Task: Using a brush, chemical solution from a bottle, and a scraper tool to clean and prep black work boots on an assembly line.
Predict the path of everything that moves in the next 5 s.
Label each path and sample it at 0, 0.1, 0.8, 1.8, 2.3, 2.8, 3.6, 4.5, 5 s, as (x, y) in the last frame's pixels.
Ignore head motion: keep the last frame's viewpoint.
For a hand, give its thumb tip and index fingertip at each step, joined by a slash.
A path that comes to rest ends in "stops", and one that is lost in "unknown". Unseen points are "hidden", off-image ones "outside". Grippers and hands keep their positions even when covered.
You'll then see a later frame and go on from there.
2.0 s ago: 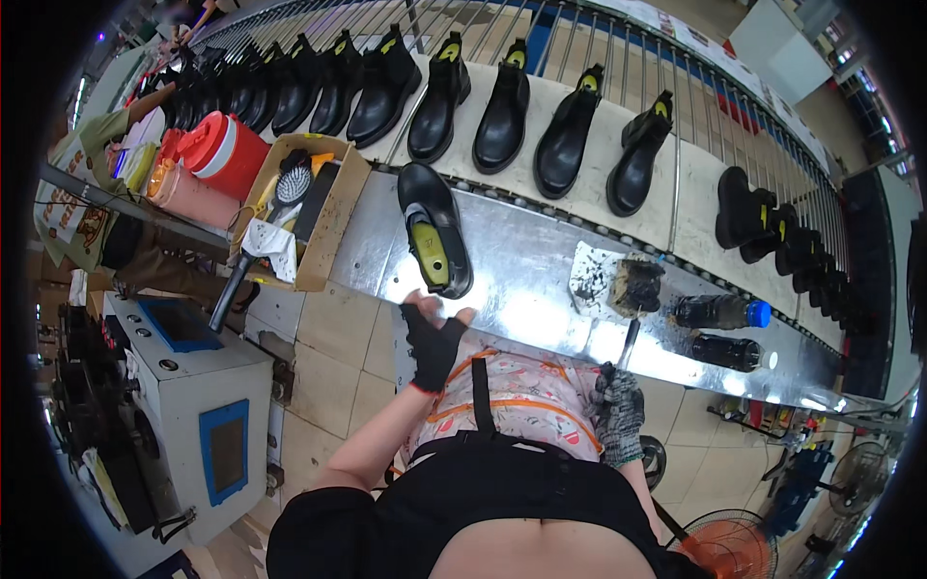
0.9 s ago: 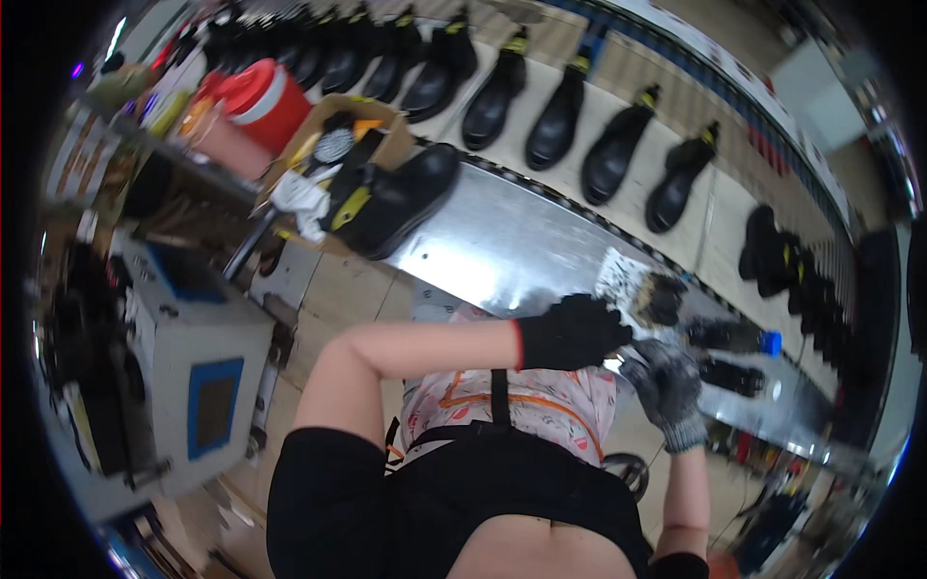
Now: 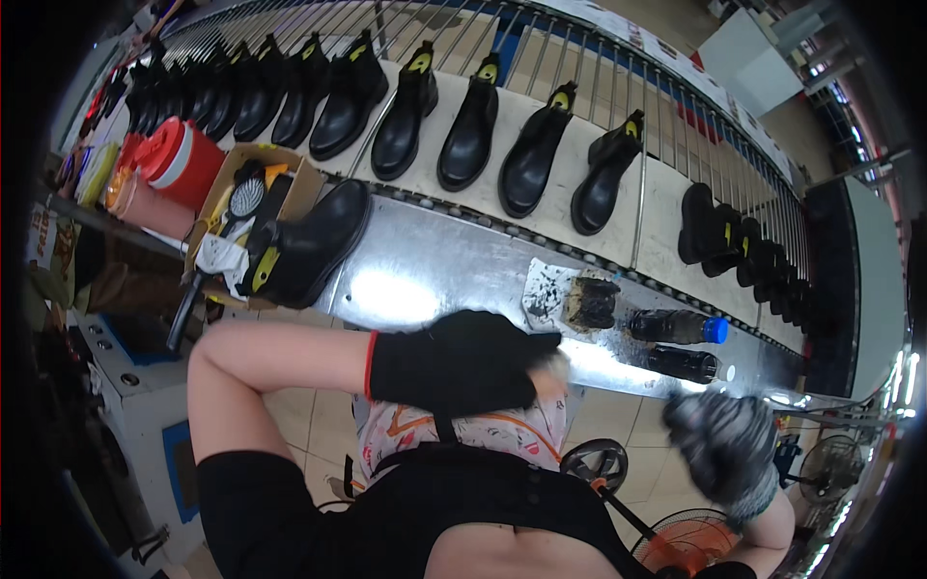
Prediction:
black-stained syringe: hidden hidden hidden (538, 299) (532, 318) (522, 319) (498, 288) (417, 321) (389, 337)
yellow-handled scissors: hidden hidden hidden hidden hidden hidden hidden (200, 238) (206, 220)
left hand: (544, 402)/(538, 372) (536, 346)/(529, 323) (533, 295)/(536, 290) (539, 272)/(543, 271) (528, 314)/(533, 288) (518, 299)/(509, 304) (492, 272)/(485, 280) (406, 317)/(412, 319) (377, 337)/(387, 338)
right hand: (656, 438)/(648, 418) (677, 406)/(679, 374) (531, 342)/(542, 312) (534, 319)/(536, 318) (547, 338)/(526, 348) (531, 341)/(537, 335) (527, 342)/(544, 335) (444, 226)/(442, 212) (205, 259)/(223, 234)

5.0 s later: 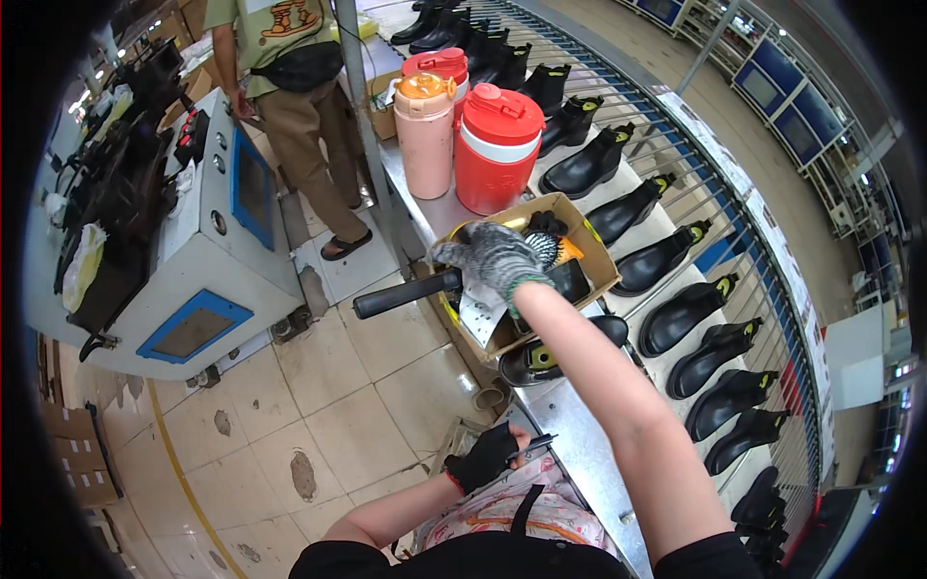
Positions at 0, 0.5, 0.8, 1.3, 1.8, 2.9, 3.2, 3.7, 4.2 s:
black-stained syringe: (533, 443) (527, 441) (523, 429) (527, 434) (536, 425) (601, 440) (610, 446) (603, 446) (618, 455)
yellow-handled scissors: (495, 236) (513, 228) (558, 251) (624, 285) (635, 411) (643, 507) (656, 505) stops
left hand: (527, 438)/(527, 441) (520, 436)/(520, 439) (517, 427)/(518, 428) (517, 428)/(521, 427) (530, 421)/(532, 421) (603, 428)/(598, 427) (609, 433)/(606, 432) (603, 431)/(599, 431) (618, 446)/(613, 440)
right hand: (443, 254)/(467, 246) (517, 212)/(525, 218) (586, 232)/(565, 229) (662, 311)/(641, 288) (645, 440)/(642, 416) (630, 532)/(656, 496) (647, 530)/(673, 493) (659, 521)/(677, 491) (653, 529)/(670, 498)

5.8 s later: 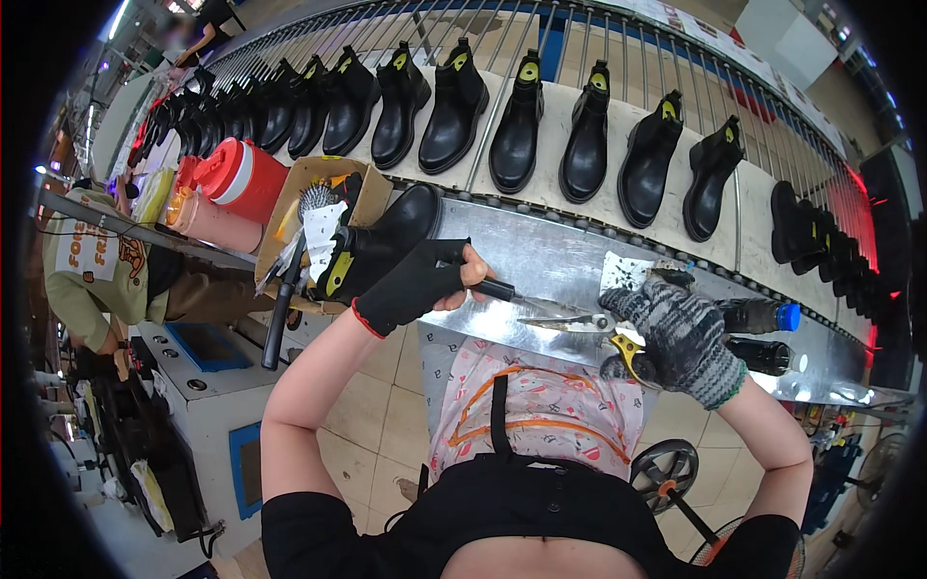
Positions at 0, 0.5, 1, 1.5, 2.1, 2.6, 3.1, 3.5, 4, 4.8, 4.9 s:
black-stained syringe: (490, 288) (483, 301) (426, 309) (413, 342) (456, 304) (647, 329) (669, 339) (666, 334) (632, 319) (637, 321) (638, 324)
yellow-handled scissors: (598, 323) (601, 364) (557, 256) (292, 231) (282, 239) stops
left hand: (486, 282)/(485, 282) (480, 297)/(476, 297) (420, 300)/(417, 312) (401, 340)/(405, 349) (445, 302)/(451, 305) (603, 320)/(595, 320) (622, 321)/(622, 310) (623, 288)/(621, 285) (609, 270)/(612, 285) (620, 284)/(622, 290) (619, 283)/(621, 290)
right hand: (620, 354)/(614, 305) (603, 353)/(581, 349) (541, 289)/(530, 261) (275, 228)/(284, 238) (528, 267)/(521, 267) (635, 330)/(622, 329) (660, 343)/(649, 348) (656, 350)/(648, 343) (628, 342)/(639, 312) (634, 345)/(643, 318) (634, 345)/(642, 319)

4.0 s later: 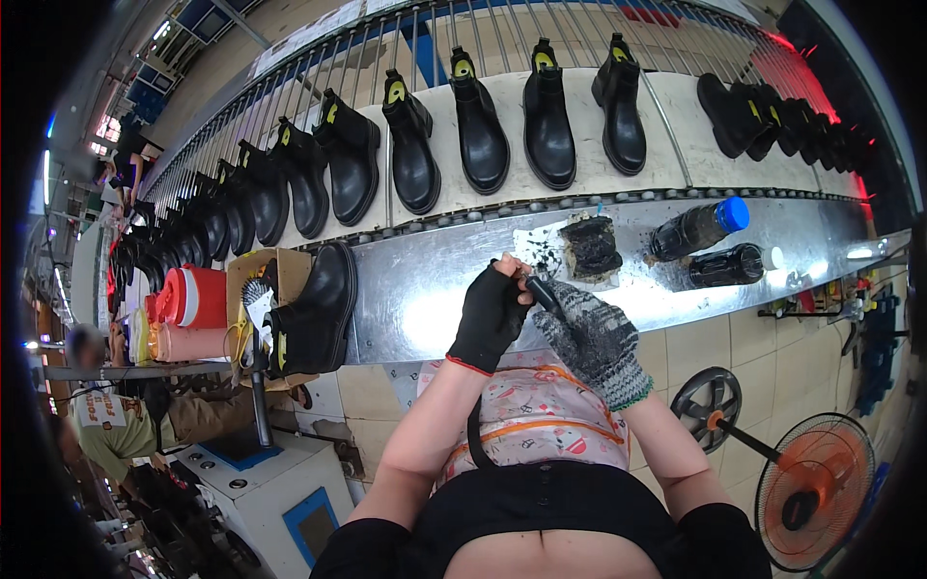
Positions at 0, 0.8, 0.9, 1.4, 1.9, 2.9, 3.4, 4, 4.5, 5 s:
black ankle boot: (620, 109) (620, 109) (620, 109) (620, 109) (631, 109) (796, 243) (801, 178) stops
black ankle boot: (547, 119) (547, 119) (547, 119) (547, 119) (547, 119) (547, 119) (573, 119) (567, 120) (597, 107) (755, 170)
clear syringe barrel: (510, 265) (515, 267) (513, 266) (509, 283) (466, 317) (498, 304) (481, 313) (471, 328) (460, 318) (463, 321)
left hand: (504, 255)/(514, 268) (515, 265)/(523, 269) (511, 266)/(520, 270) (496, 264)/(512, 263) (449, 293)/(468, 291) (484, 276)/(496, 275) (461, 285)/(477, 284) (453, 301)/(470, 298) (441, 289)/(457, 289) (447, 293)/(462, 290)
right hand: (547, 320)/(548, 284) (551, 322)/(553, 290) (548, 322)/(549, 292) (574, 281)/(572, 257) (620, 72)/(647, 72) (813, 232)/(824, 219) (545, 71)/(573, 79) (564, 81)/(581, 65) (612, 76)/(629, 77) (772, 157)/(780, 152)

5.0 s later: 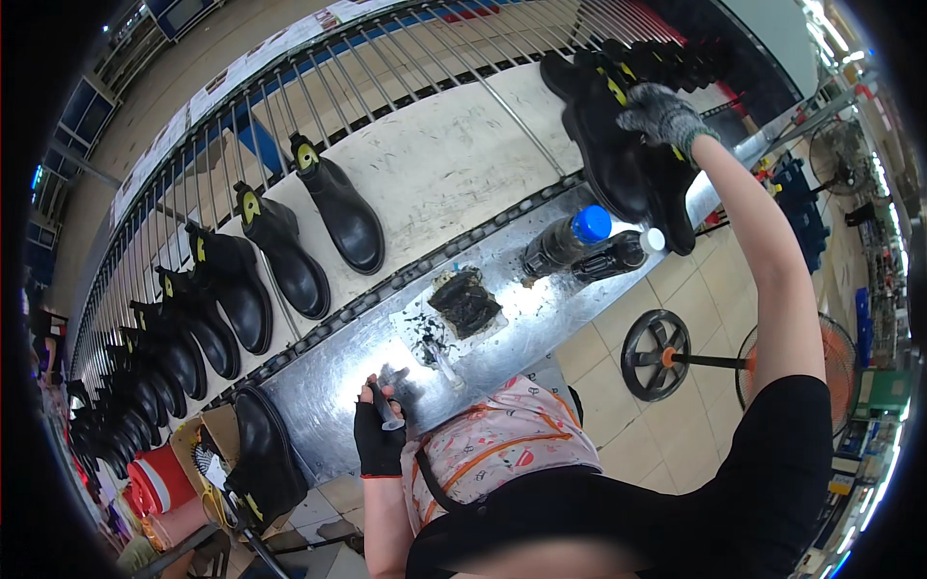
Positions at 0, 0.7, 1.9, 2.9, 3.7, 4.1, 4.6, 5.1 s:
black ankle boot: (605, 145) (654, 204) stops
black ankle boot: (342, 208) (342, 208) (433, 85) (609, 173) hidden hidden hidden hidden
black-stained syringe: hidden hidden hidden hidden (438, 353) (452, 313) (450, 333) (465, 319)
clear syringe barrel: (385, 405) (397, 405) (363, 435) (395, 411) hidden hidden hidden hidden
left hand: (359, 388)/(371, 377) (369, 389)/(383, 378) (342, 421)/(350, 413) (367, 406)/(376, 390) (403, 338)/(420, 340) (410, 314)/(426, 321) (418, 311)/(432, 318) (423, 317)/(432, 322)
right hand: (620, 123)/(629, 112) (493, 108)/(488, 67) (440, 53)/(466, 28) (613, 161)/(635, 118) (453, 378)/(466, 356) (477, 337)/(471, 341) (468, 367)/(489, 343) (496, 331)/(487, 321)

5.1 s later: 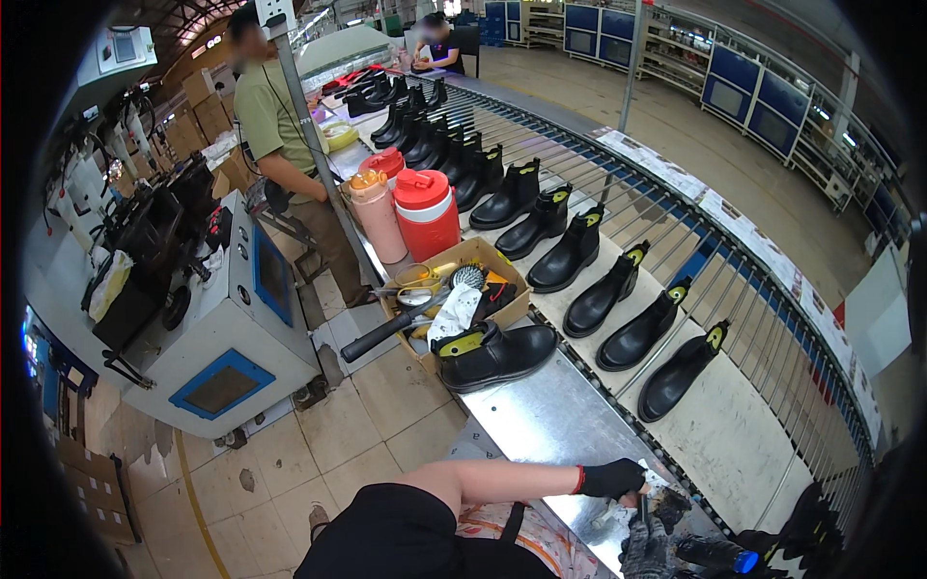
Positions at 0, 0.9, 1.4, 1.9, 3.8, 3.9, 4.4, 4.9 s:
black-stained syringe: (643, 510) (635, 535) (618, 531) hidden hidden hidden hidden hidden
clear syringe barrel: hidden hidden hidden (634, 491) (645, 434) (645, 436) (645, 478) (647, 478)
plastic bottle of dark liquid with blue neck: (713, 553) (713, 553) (713, 553) (713, 553) (697, 485) (700, 480) (711, 486) (707, 485)
blue bottle cap: (746, 562) (746, 562) (746, 562) (746, 562) hidden hidden (631, 494) (635, 497)
left hand: (648, 481)/(642, 488) (616, 523)/(612, 512) (597, 520)/(609, 516) (628, 499)/(636, 490) (643, 451)/(666, 423) (643, 453)/(666, 425) (638, 500)/(640, 496) (640, 504)/(646, 500)
right hand: (641, 534)/(642, 525) (635, 552)/(650, 533) (622, 550)/(637, 539) (650, 565)/(679, 558) (681, 500)/(717, 459) (686, 497)/(721, 456) (722, 499)/(737, 457) (724, 492)/(735, 454)

